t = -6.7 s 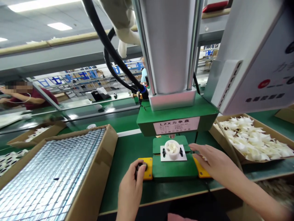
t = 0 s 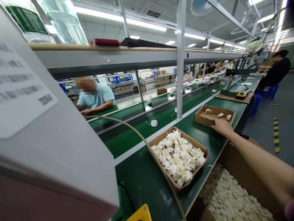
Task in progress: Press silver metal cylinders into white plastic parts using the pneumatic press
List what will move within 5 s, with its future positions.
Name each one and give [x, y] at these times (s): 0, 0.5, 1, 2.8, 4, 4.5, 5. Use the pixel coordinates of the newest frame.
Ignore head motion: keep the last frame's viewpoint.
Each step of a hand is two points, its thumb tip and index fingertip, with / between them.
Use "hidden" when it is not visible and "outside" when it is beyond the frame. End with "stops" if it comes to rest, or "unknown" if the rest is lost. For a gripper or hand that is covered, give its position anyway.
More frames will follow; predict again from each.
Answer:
shallow cardboard tray: [214, 117] [200, 128] [201, 133] hidden hidden hidden hidden
right hand: [210, 123]/[212, 121] [191, 133]/[191, 132] [189, 150]/[184, 143] unknown

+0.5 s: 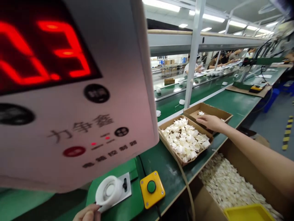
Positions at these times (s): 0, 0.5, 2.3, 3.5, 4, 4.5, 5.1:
right hand: [198, 119]/[197, 119] [194, 134]/[190, 128] unknown

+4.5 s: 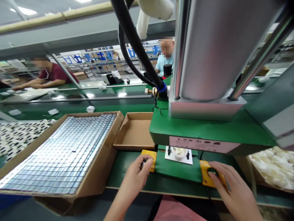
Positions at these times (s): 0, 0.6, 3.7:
stack of silver metal cylinders: [142, 165] hidden [151, 160]
left hand: [152, 159]/[154, 160] [184, 146]/[184, 156] [153, 146]/[151, 153]
right hand: [211, 176]/[208, 164] [208, 177]/[207, 166] [215, 147]/[209, 150]

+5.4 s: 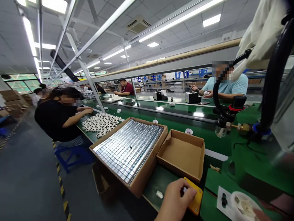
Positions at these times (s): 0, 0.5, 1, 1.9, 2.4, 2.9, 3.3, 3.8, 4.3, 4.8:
stack of silver metal cylinders: [183, 192] hidden hidden [240, 204] [256, 214] [220, 205] [201, 207] [200, 208] [191, 191] hidden
white plastic part: hidden hidden hidden hidden hidden hidden [242, 204] [242, 205] [246, 208] [199, 171]
left hand: [194, 193]/[193, 194] [192, 209]/[191, 194] [195, 196]/[197, 195] [250, 186]/[243, 198] [268, 199]/[251, 196] [227, 182]/[226, 195] [208, 183]/[210, 185] [206, 184]/[207, 185] [200, 188]/[201, 189] [192, 196]/[192, 190]

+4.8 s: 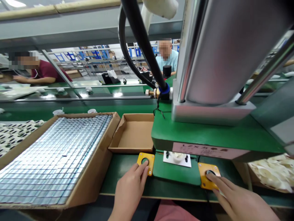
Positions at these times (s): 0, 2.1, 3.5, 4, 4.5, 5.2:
stack of silver metal cylinders: hidden [149, 175] [163, 169] [156, 176] hidden hidden
white plastic part: hidden hidden hidden hidden [187, 161] [178, 153]
left hand: [145, 170]/[146, 163] [150, 164]/[153, 164] [161, 160]/[166, 157] [158, 166]/[162, 161] [156, 165]/[155, 160] [153, 163]/[154, 163]

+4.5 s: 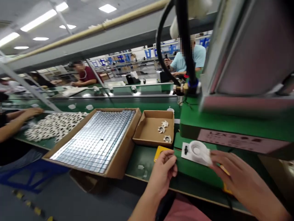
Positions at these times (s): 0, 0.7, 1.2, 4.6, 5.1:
white plastic part: [209, 158] [199, 150] [197, 149] hidden hidden
left hand: [175, 157]/[174, 153] [173, 155]/[173, 156] [166, 151]/[165, 150] [169, 141]/[172, 148] [175, 146]/[177, 151]
right hand: [214, 167]/[211, 159] [200, 153]/[195, 144] [202, 148]/[191, 142] unknown

